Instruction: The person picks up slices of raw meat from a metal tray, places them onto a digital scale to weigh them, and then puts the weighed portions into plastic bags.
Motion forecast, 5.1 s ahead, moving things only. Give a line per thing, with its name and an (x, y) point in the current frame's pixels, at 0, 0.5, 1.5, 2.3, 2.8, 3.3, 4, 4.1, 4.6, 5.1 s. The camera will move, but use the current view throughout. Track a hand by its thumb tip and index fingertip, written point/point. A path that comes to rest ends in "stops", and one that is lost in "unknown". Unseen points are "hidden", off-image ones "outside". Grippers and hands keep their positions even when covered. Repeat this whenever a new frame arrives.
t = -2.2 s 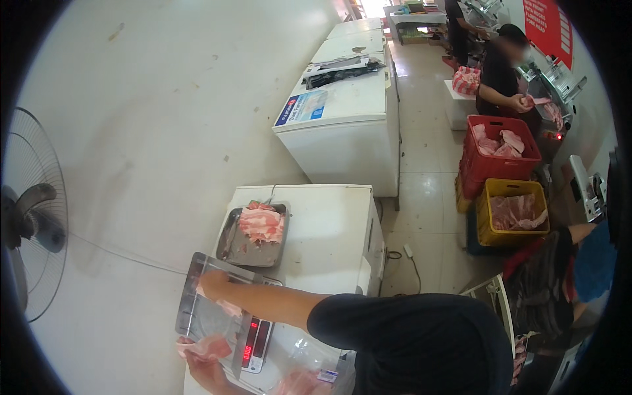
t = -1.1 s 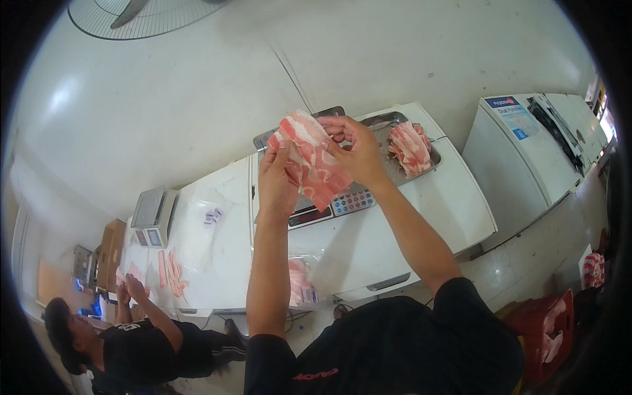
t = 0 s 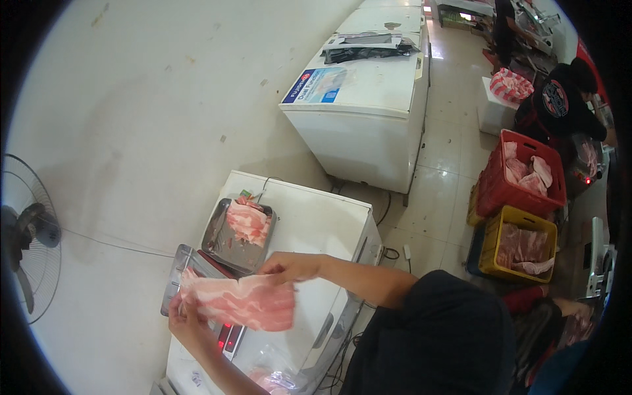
clear plastic bag of pork slices: (273, 375) (273, 375) (264, 386) (270, 384) (268, 385) (266, 387) (263, 390) stops
bunch of pork belly slices: (240, 300) (296, 336) (273, 382) (283, 378) (280, 383) (281, 383) (275, 388) stops
left hand: (188, 294)/(185, 291) (256, 360)/(249, 359) (307, 372)/(302, 374) (308, 375)/(299, 374) (309, 376)/(300, 373) (292, 394)/(269, 394) outside outside (296, 375)/(292, 380) (297, 379)/(291, 380)
right hand: (264, 280)/(250, 283) (283, 304)/(260, 336) (263, 353)/(268, 372) (269, 356)/(273, 361) (289, 373)/(282, 367) (287, 371)/(289, 364) (282, 380)/(279, 377) (281, 375)/(276, 375) (274, 385)/(264, 382) (267, 378)/(265, 375)

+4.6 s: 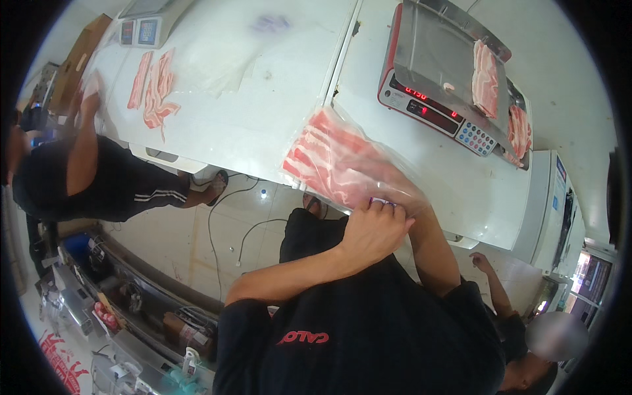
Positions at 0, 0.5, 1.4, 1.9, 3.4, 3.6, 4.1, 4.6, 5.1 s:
clear plastic bag of pork slices: (346, 165) (348, 166) (344, 169) (349, 166) (375, 171) (357, 173) (352, 164) (351, 172) (346, 167)
bunch of pork belly slices: (485, 79) (485, 79) (485, 79) (489, 79) (433, 232) (438, 233) (344, 168) (353, 160) (354, 157)
left hand: (409, 227)/(392, 218) (401, 229)/(396, 220) (358, 250)/(370, 205) (366, 253)/(381, 210) (416, 214)/(407, 200) (390, 213)/(383, 203) (397, 218)/(391, 207) (348, 185)/(327, 145) (353, 195)/(340, 153)
right hand: (369, 190)/(354, 163) (373, 173)/(358, 157) (391, 195)/(390, 187) (499, 99)/(501, 102) (466, 228)/(429, 208) (463, 229)/(430, 207) (378, 154)/(350, 144) (397, 196)/(381, 182) (359, 196)/(356, 170)

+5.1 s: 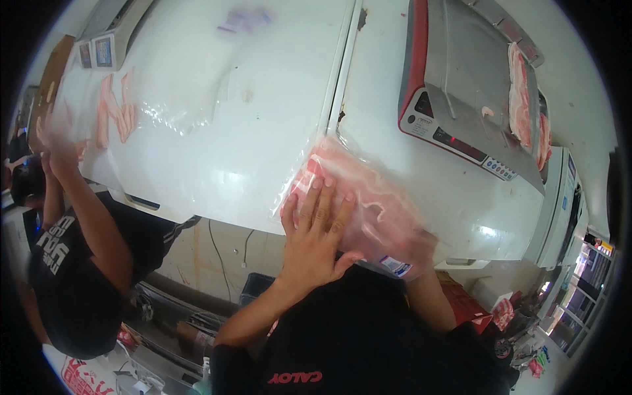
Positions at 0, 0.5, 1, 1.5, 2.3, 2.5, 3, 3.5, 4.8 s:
clear plastic bag of pork slices: (355, 205) (367, 208) (354, 201) (362, 213) (367, 180) (394, 217) (383, 196) (349, 197) (334, 196)
bunch of pork belly slices: (519, 96) (519, 96) (519, 96) (519, 96) (519, 96) (519, 96) (503, 80) (489, 69) (483, 165)
left hand: (365, 251)/(347, 194) (366, 247)/(355, 189) (382, 279)/(389, 224) (377, 221)/(370, 179) (330, 116)/(320, 112) (302, 178)/(290, 170) (362, 159)/(350, 128) (364, 205)/(349, 160) (486, 166)/(480, 116)
right hand: (369, 233)/(366, 204) (406, 235)/(405, 207) (427, 244)/(419, 217) (434, 224)/(439, 212) (464, 195)/(469, 184) (456, 242)/(458, 231) (518, 122)/(514, 113) (482, 63)/(495, 65) (484, 48)/(492, 36)

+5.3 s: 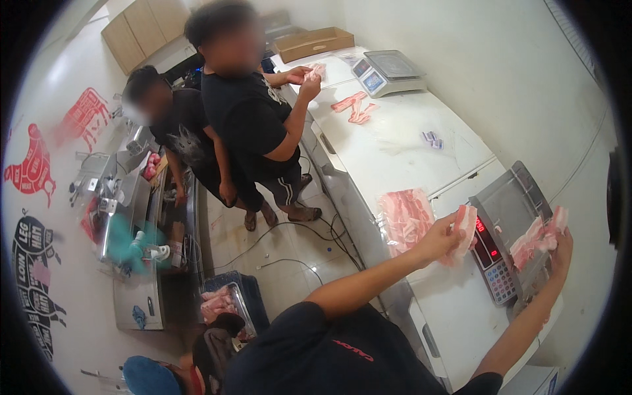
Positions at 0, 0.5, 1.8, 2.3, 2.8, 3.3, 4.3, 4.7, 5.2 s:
clear plastic bag of pork slices: (407, 219) (407, 219) (407, 219) (413, 230) (414, 223) (406, 212) (409, 230) (409, 233) (404, 217)
bunch of pork belly slices: (461, 234) (488, 256) (454, 318) (431, 330) (420, 291) (405, 215) (406, 233) hidden hidden
left hand: (467, 229)/(471, 218) (485, 245)/(494, 225) (459, 290)/(457, 283) (404, 277)/(401, 272) (402, 274)/(408, 267) (412, 272)/(415, 263) (406, 189)/(404, 187) (427, 206)/(430, 186) (478, 245)/(482, 253)
right hand: (557, 224)/(553, 219) (500, 256)/(508, 237) (479, 316)/(464, 290) (463, 325)/(441, 301) (445, 284)/(422, 266) (419, 190)/(401, 181) (408, 264)/(404, 264) (526, 238)/(534, 249) (516, 232)/(525, 221)

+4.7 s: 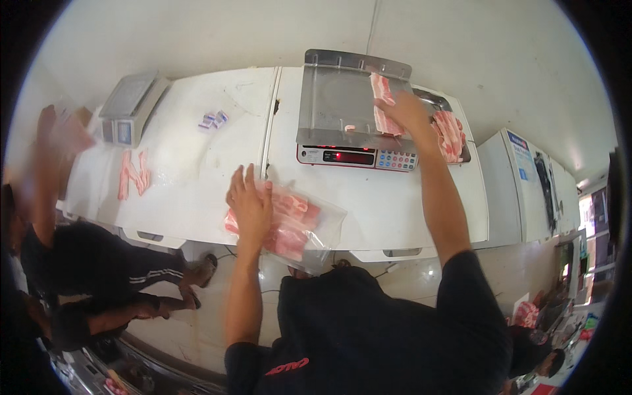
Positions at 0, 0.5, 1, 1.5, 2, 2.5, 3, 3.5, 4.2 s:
clear plastic bag of pork slices: (284, 222) (266, 218) stops
bunch of pork belly slices: (384, 104) (368, 106) (321, 128) (304, 171) (314, 159) (354, 152) (386, 159) (393, 171) (407, 171)
left hand: (270, 186)/(253, 168) (352, 171)/(360, 166) (321, 120)/(321, 107) (302, 167)/(303, 151) (316, 155)/(306, 132) (350, 153)/(344, 139) (383, 154)/(379, 150) (402, 159)/(391, 155) (415, 140)/(402, 141)
right hand: (381, 106)/(395, 104) (364, 109)/(362, 92) (353, 101)/(355, 85) (343, 151)/(341, 135) (377, 120)/(367, 122) (367, 139)/(371, 135) (397, 163)/(404, 146) (405, 167)/(398, 160) (408, 187)/(405, 171)

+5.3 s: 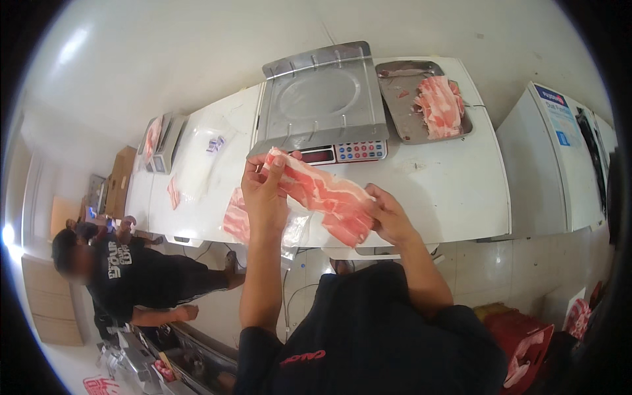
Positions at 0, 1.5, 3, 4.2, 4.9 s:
clear plastic bag of pork slices: (242, 217) (249, 213) (272, 217) (270, 219) (267, 215)
bunch of pork belly slices: (324, 195) (243, 207) (268, 216) (259, 209) hidden
left hand: (280, 157)/(274, 156) (256, 233)/(250, 226) (255, 205)/(241, 183) (274, 238)/(264, 200) (291, 258)/(284, 220)
right hand: (375, 199)/(364, 204) (243, 208)/(237, 199) (265, 200)/(257, 195) (300, 229)/(304, 219) (301, 261)/(293, 239)

